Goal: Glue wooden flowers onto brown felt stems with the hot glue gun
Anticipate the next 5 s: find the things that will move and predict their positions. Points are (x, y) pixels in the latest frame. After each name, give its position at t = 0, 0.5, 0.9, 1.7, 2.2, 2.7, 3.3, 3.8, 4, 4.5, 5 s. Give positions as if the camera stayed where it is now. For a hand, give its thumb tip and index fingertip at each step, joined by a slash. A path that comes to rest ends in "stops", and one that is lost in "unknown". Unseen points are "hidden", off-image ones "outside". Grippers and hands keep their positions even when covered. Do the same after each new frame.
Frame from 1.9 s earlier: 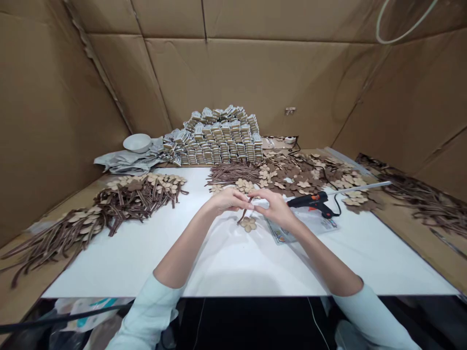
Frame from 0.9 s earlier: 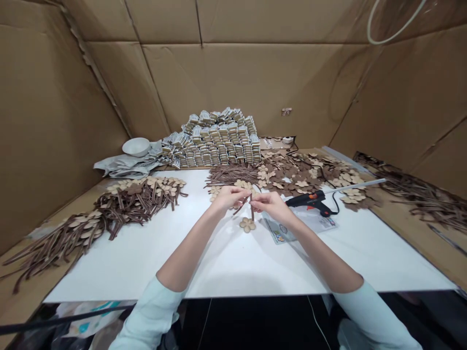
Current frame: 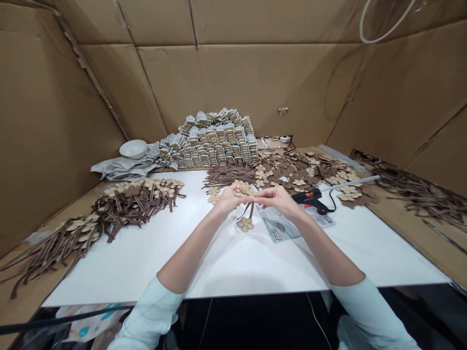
brown felt stem strips: (249, 209) (249, 209) (250, 211) (254, 216) (256, 215) (257, 217) (254, 215) (253, 216) (255, 217) (255, 220) (256, 224)
left hand: (257, 199)/(244, 192) (257, 199)/(247, 192) (256, 202)/(250, 196) (261, 209)/(255, 202) (264, 211)/(261, 214) (264, 210)/(260, 214) (262, 207)/(260, 208) (263, 207)/(260, 209) (264, 209)/(261, 213) (265, 212)/(262, 214) (265, 215)/(262, 218)
right hand: (252, 201)/(251, 200) (253, 203)/(251, 202) (252, 205)/(253, 205) (253, 202)/(256, 205) (257, 201)/(259, 205) (258, 202)/(260, 206) (256, 201)/(259, 206) (257, 200)/(259, 206) (258, 204)/(259, 207) (259, 207)/(259, 209) (260, 209)/(260, 211)

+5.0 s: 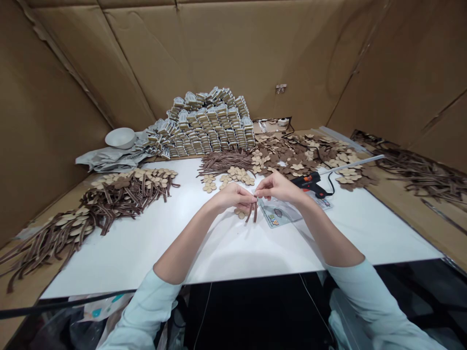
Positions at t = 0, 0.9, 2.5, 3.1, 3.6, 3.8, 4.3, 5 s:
brown felt stem strips: (252, 211) (237, 198) (231, 230) (234, 228) stops
black and orange hot glue gun: (307, 181) (298, 184) (270, 184) (270, 185) (269, 187) stops
left hand: (261, 202)/(258, 205) (242, 186)/(238, 188) (230, 230)/(231, 238) (232, 229)/(234, 237) (234, 230)/(238, 234) stops
right hand: (256, 196)/(256, 198) (293, 179)/(293, 185) (277, 191)/(283, 193) (275, 192)/(280, 193) (277, 192)/(277, 190) stops

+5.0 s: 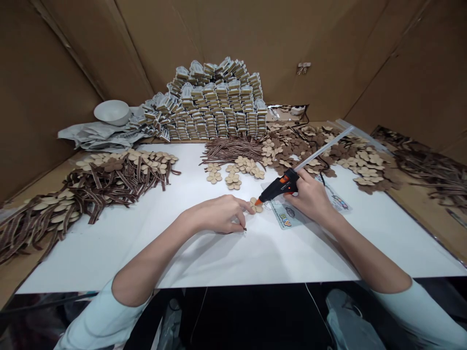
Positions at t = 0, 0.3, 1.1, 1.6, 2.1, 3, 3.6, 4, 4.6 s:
brown felt stem strips: (243, 227) (242, 230) (226, 235) (235, 218) (238, 221) (240, 222) (239, 221) (241, 220) (245, 220)
black and orange hot glue gun: (280, 185) (279, 187) (328, 178) (327, 186) (328, 186) (334, 187) stops
left hand: (242, 228)/(245, 234) (241, 231)/(244, 236) (241, 237)/(243, 239) (247, 209)/(245, 211) (251, 210)/(248, 213) (253, 210)/(249, 215) (252, 212)/(247, 217) (252, 214)/(248, 221) (256, 209)/(253, 218)
right hand: (287, 191)/(288, 185) (288, 189)/(288, 181) (324, 183)/(331, 179) (322, 195)/(327, 195) (333, 198)/(339, 187) (250, 204)/(249, 207) (250, 202)/(252, 209) (251, 201)/(254, 209) (255, 202)/(255, 206)

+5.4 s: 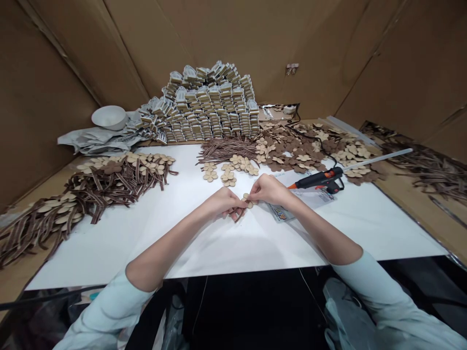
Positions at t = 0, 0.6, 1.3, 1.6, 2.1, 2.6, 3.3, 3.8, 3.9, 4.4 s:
brown felt stem strips: (239, 213) (236, 215) (240, 210) (239, 212) (237, 209) (240, 200) (242, 189) (238, 189) (240, 191) (241, 192)
tan wooden flower: (247, 200) (247, 200) (250, 202) (250, 202) (252, 199) (253, 190) (253, 178) stops
left hand: (254, 206)/(243, 215) (248, 212)/(237, 217) (246, 196)/(243, 197) (247, 200)/(241, 204) (245, 195)/(242, 199) (248, 186)/(244, 186) (248, 193)/(244, 199) (248, 191)/(243, 194) (245, 183)/(243, 186) (243, 190)/(241, 190)
right hand: (249, 198)/(251, 202) (249, 201)/(250, 194) (246, 202)/(245, 191) (246, 202)/(248, 191) (247, 193)/(247, 181) (251, 188)/(243, 179) (251, 182)/(250, 171) stops

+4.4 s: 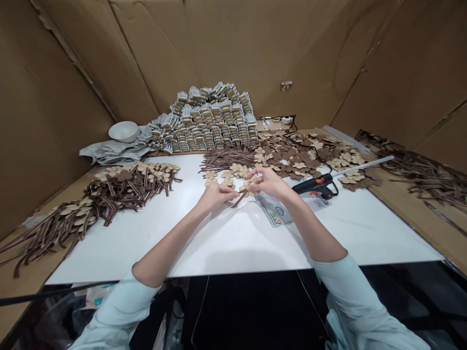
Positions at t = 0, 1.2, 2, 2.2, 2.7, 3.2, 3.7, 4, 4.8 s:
brown felt stem strips: (239, 197) (234, 208) (237, 205) (236, 203) (236, 204) (239, 200) (239, 200) (240, 199) (242, 194)
tan wooden flower: (250, 185) (246, 195) (245, 192) (245, 192) (245, 192) (245, 192) (246, 191) (247, 191) (250, 181)
left hand: (241, 196)/(239, 196) (244, 200)/(242, 195) (247, 201)/(242, 200) (245, 197)/(240, 199) (243, 198)/(240, 201) (246, 199)/(242, 206) (245, 202)/(242, 209) stops
right hand: (249, 190)/(249, 180) (245, 198)/(243, 187) (246, 192)/(249, 182) (247, 191)/(249, 182) (245, 191)/(250, 182) (245, 192)/(250, 182) (247, 191)/(252, 182) (247, 192)/(253, 181) (250, 187)/(256, 177)

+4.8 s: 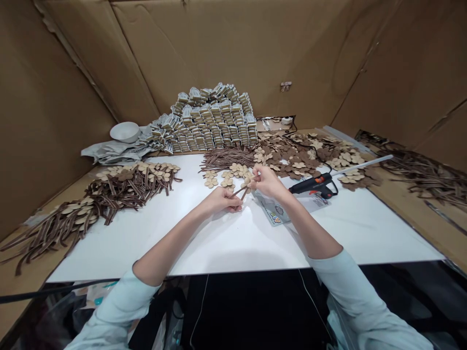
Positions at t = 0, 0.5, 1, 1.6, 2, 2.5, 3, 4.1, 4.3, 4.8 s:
brown felt stem strips: (242, 193) (242, 195) (240, 202) (246, 191) (248, 189) (244, 193) (240, 203) (236, 208) stops
tan wooden flower: (250, 181) (251, 181) (247, 189) (254, 180) (257, 179) (253, 181) (248, 188) (244, 194) stops
left hand: (245, 204)/(243, 208) (246, 204)/(243, 205) (244, 197)/(241, 202) (240, 189)/(237, 193) (237, 188)/(235, 192) (238, 184)/(236, 187) (243, 197)/(241, 200) (245, 205)/(237, 212) (244, 206)/(239, 211) (247, 207)/(241, 214)
right hand: (249, 186)/(255, 177) (253, 186)/(257, 180) (249, 190)/(254, 183) (254, 184)/(261, 175) (257, 182)/(265, 174) (252, 186)/(260, 177) (248, 190)/(255, 182) (244, 194)/(249, 185) stops

